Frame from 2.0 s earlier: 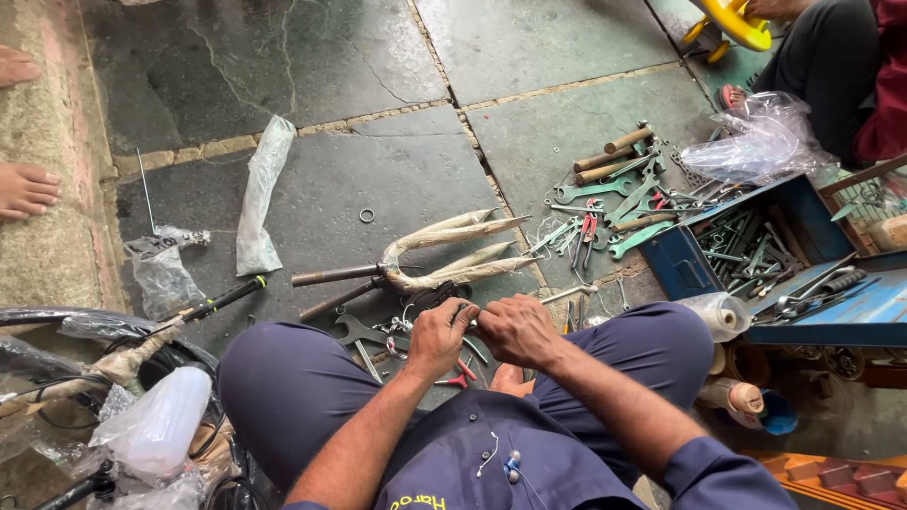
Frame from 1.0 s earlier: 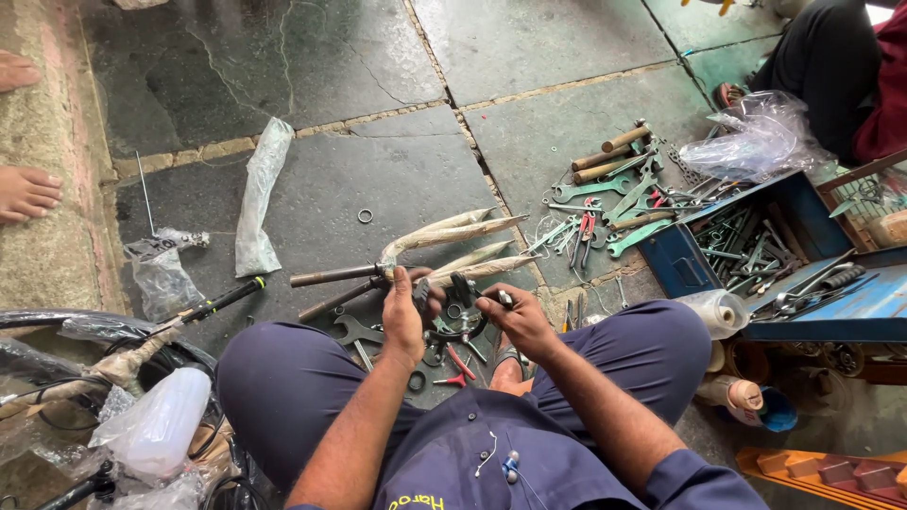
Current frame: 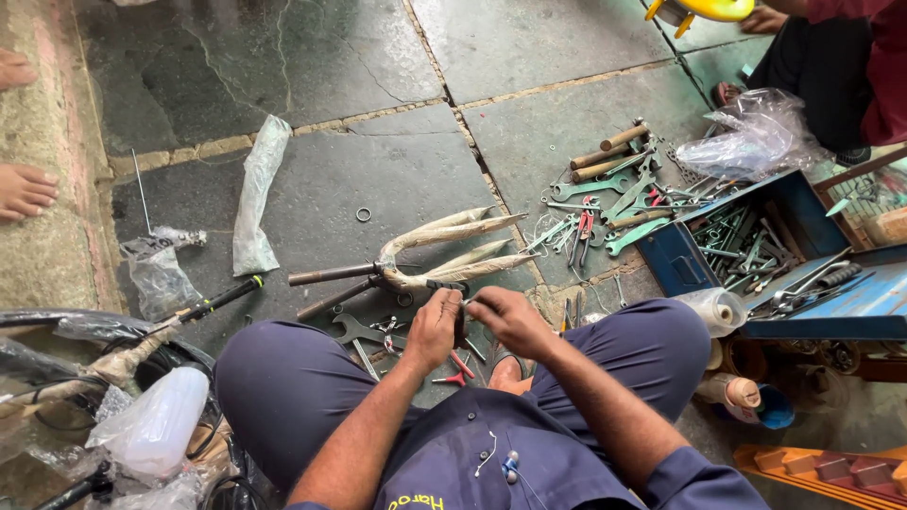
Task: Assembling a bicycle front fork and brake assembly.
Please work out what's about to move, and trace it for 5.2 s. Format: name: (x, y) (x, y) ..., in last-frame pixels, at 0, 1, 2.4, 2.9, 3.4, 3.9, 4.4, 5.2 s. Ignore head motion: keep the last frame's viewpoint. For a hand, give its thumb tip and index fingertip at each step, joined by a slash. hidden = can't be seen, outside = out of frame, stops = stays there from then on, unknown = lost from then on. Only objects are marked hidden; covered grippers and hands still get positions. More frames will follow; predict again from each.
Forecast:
black bicycle brake caliper: (459, 317) (473, 355) (458, 313) (456, 325) (440, 296) stops
silver T-handle socket wrench: (485, 310) (544, 334) (486, 312) (489, 318) (539, 323) (505, 280) stops
left hand: (454, 291)/(459, 307) (477, 348)/(471, 332) (474, 337)/(465, 296) (448, 290)/(475, 293) (438, 284)/(452, 286) (457, 293)/(464, 297) (455, 291)/(462, 299) (462, 294)/(462, 300)
right hand: (472, 305)/(476, 309) (477, 347)/(485, 345) (464, 320)/(465, 303) (471, 317)/(464, 303) (470, 315)/(497, 306) (463, 318)/(474, 309) (464, 315)/(477, 307) (471, 322)/(481, 318)

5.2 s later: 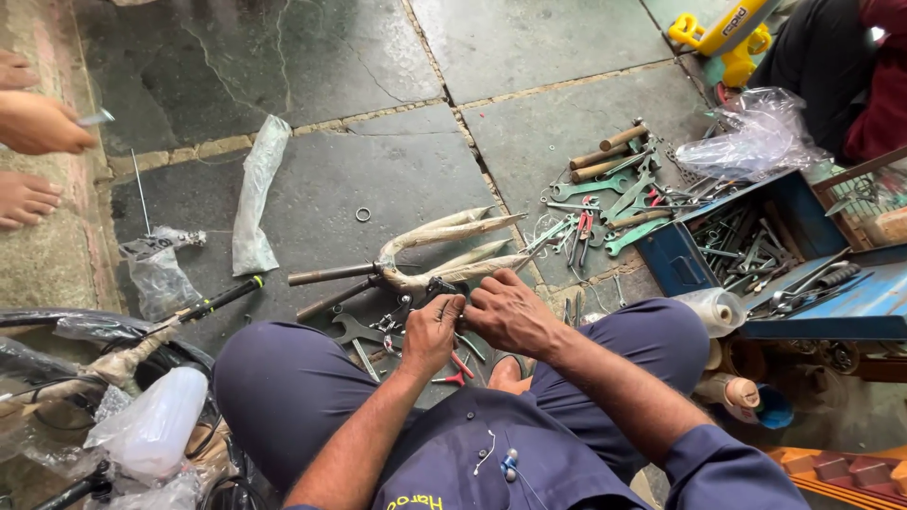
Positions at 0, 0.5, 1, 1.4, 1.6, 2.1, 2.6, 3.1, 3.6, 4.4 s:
black bicycle brake caliper: (446, 296) (449, 290) (455, 291) (462, 291) (462, 293) (456, 296) (457, 300) (437, 288) (428, 286) (422, 278)
silver T-handle socket wrench: (507, 275) (516, 289) (517, 273) (535, 293) (535, 296) (517, 285) (525, 297) (507, 297) (489, 308) (478, 324)
left hand: (462, 296)/(462, 302) (457, 296)/(463, 301) (471, 297)/(473, 304) (473, 299)/(474, 308) (468, 295)/(472, 304) (462, 296)/(464, 305) (471, 303)/(468, 308) (445, 285)/(447, 296) (420, 275)/(429, 281) (422, 286)/(445, 276)
right hand: (471, 324)/(481, 320) (461, 322)/(474, 318) (477, 324)/(488, 319) (469, 332)/(492, 326) (466, 327)/(487, 325) (472, 330)/(487, 325) (466, 337)/(486, 329) (456, 349)/(475, 339) (458, 339)/(458, 294) (443, 327)/(436, 293)

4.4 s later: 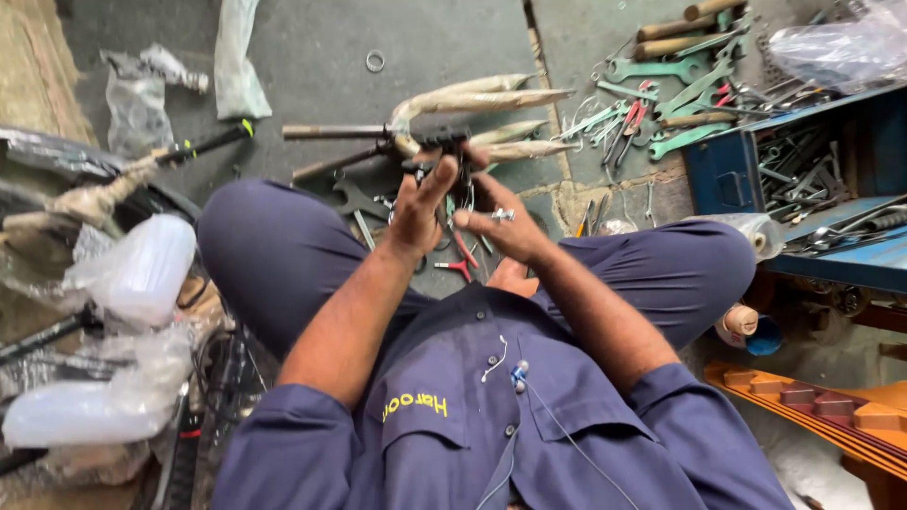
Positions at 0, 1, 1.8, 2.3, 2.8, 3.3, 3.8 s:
black bicycle brake caliper: (445, 153) (450, 196) (441, 158) (437, 162) stops
left hand: (447, 164)/(473, 155) (465, 220)/(449, 198) (436, 170)/(431, 162) (445, 175)/(434, 168) stops
right hand: (460, 214)/(455, 174) (475, 169)/(472, 173) (467, 181)/(461, 195) (461, 187)/(459, 193) (462, 191)/(458, 193) (462, 194)/(458, 192) (458, 200)/(454, 193)

